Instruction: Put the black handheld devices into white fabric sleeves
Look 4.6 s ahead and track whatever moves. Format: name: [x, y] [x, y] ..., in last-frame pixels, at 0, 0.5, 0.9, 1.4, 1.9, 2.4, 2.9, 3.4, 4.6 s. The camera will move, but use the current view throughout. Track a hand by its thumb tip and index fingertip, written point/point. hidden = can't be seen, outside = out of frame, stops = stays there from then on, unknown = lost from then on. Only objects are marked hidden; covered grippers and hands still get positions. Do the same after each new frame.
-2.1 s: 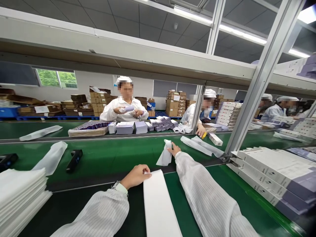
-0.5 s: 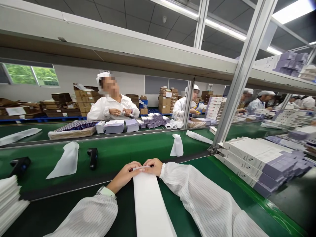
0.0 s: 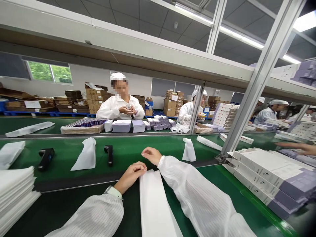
black handheld device: [109, 153] [121, 149] [160, 145] [162, 153] hidden hidden hidden hidden hidden
black handheld device: [46, 158] [46, 158] [46, 158] [46, 158] [46, 158] [46, 158] [46, 158] [109, 145] [168, 150]
white fabric sleeve: [155, 203] [141, 199] [159, 199] [174, 183] [157, 176] [165, 149] [217, 139] stops
white fabric sleeve: hidden hidden hidden hidden hidden [154, 186] [150, 191] [134, 204] [160, 209]
left hand: [147, 169]/[144, 175] [148, 171]/[148, 171] [150, 169]/[149, 173] [148, 157]/[147, 160] unknown
right hand: [140, 155]/[141, 155] [123, 154]/[124, 148] [157, 147]/[163, 133] [153, 145]/[150, 153] [150, 167]/[144, 160] [163, 143]/[166, 139] [136, 146]/[134, 139] [117, 151]/[117, 145] [174, 143]/[176, 134]

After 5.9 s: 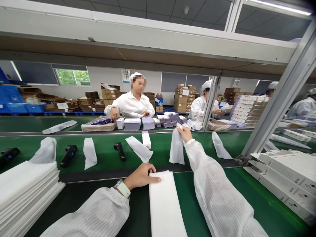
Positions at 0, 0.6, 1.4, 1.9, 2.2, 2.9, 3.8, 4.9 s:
black handheld device: [120, 150] [129, 147] [165, 144] [158, 151] hidden hidden hidden hidden
black handheld device: [69, 155] [69, 155] [69, 155] [69, 155] [69, 155] [69, 155] [145, 141] [175, 152]
white fabric sleeve: [177, 146] [201, 148] stops
white fabric sleeve: [165, 204] [161, 198] [170, 208] [176, 201] [162, 198] [159, 145] [209, 145] [209, 145]
white fabric sleeve: hidden hidden hidden hidden hidden [160, 201] [163, 200] [163, 213]
left hand: [160, 178]/[156, 174] [154, 170]/[157, 172] [158, 172]/[156, 176] [157, 158]/[154, 164] [153, 151]/[152, 156] [160, 174]/[157, 173] [156, 171]/[156, 174] [158, 173]/[157, 174]
right hand: [177, 126]/[176, 129] [127, 158]/[131, 158] [162, 148]/[168, 130] [159, 144]/[157, 148] [166, 159]/[154, 158] [163, 136]/[165, 131] [148, 145]/[150, 136] [181, 141]/[184, 133]

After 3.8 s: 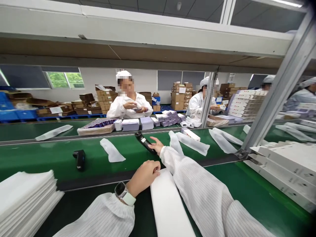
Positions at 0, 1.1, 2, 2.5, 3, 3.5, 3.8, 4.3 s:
black handheld device: [146, 143] [182, 153] hidden hidden hidden hidden hidden hidden
black handheld device: [80, 159] [80, 159] [80, 159] [80, 159] [134, 150] [170, 143] [169, 146] [165, 150]
white fabric sleeve: [169, 204] [170, 217] [174, 201] [184, 143] stops
white fabric sleeve: hidden hidden hidden [167, 196] [167, 202] [169, 204] [168, 203] [172, 196]
left hand: [158, 172]/[158, 175] [161, 174]/[160, 175] [156, 152]/[155, 149] [159, 175]/[156, 176] [157, 174]/[155, 177] [159, 171]/[157, 175] [159, 172]/[156, 174] [162, 165]/[155, 171]
right hand: [148, 146]/[150, 136] [182, 140]/[185, 131] [166, 153]/[163, 156] [160, 140]/[159, 135] [139, 154]/[141, 149] [167, 145]/[170, 129] [166, 148]/[170, 130] [159, 146]/[158, 143]

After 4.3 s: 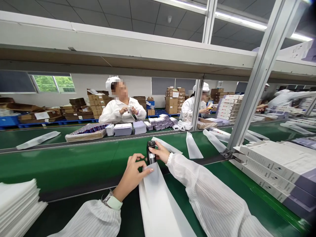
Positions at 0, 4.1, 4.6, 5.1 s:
white fabric sleeve: [161, 197] [249, 146] stops
thin stack of white fabric sleeves: [151, 212] [154, 187] [157, 189] [158, 192]
right hand: [148, 149]/[149, 146] [166, 183]/[166, 172] [162, 194]/[166, 176] [155, 180]/[147, 171]

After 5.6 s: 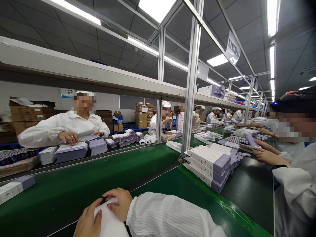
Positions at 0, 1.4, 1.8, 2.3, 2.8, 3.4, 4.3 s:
thin stack of white fabric sleeves: [112, 221] [113, 228] [112, 230] [111, 229] [112, 235] [109, 236] outside
left hand: [99, 208]/[101, 201] [101, 209]/[103, 202] [101, 207]/[103, 200] [104, 206]/[103, 205] [101, 204]/[99, 212] [102, 202]/[101, 215] [97, 200]/[99, 212]
right hand: [110, 206]/[103, 196] [113, 201]/[107, 196] [114, 198]/[108, 200] [115, 196]/[111, 197] [114, 193]/[110, 199] [104, 216]/[105, 203] [115, 186]/[115, 200]

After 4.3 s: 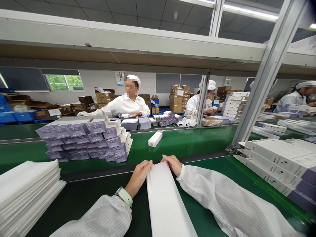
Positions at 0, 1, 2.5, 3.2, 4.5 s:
thin stack of white fabric sleeves: [167, 200] [165, 194] [163, 194] [163, 195] [159, 184]
left hand: [152, 161]/[153, 169] [149, 167]/[151, 172] [149, 167]/[151, 170] [148, 166]/[151, 170] [156, 168]/[153, 170]
right hand: [163, 155]/[164, 165] [164, 154]/[165, 167] [159, 164]/[165, 168] [158, 164]/[164, 170] unknown

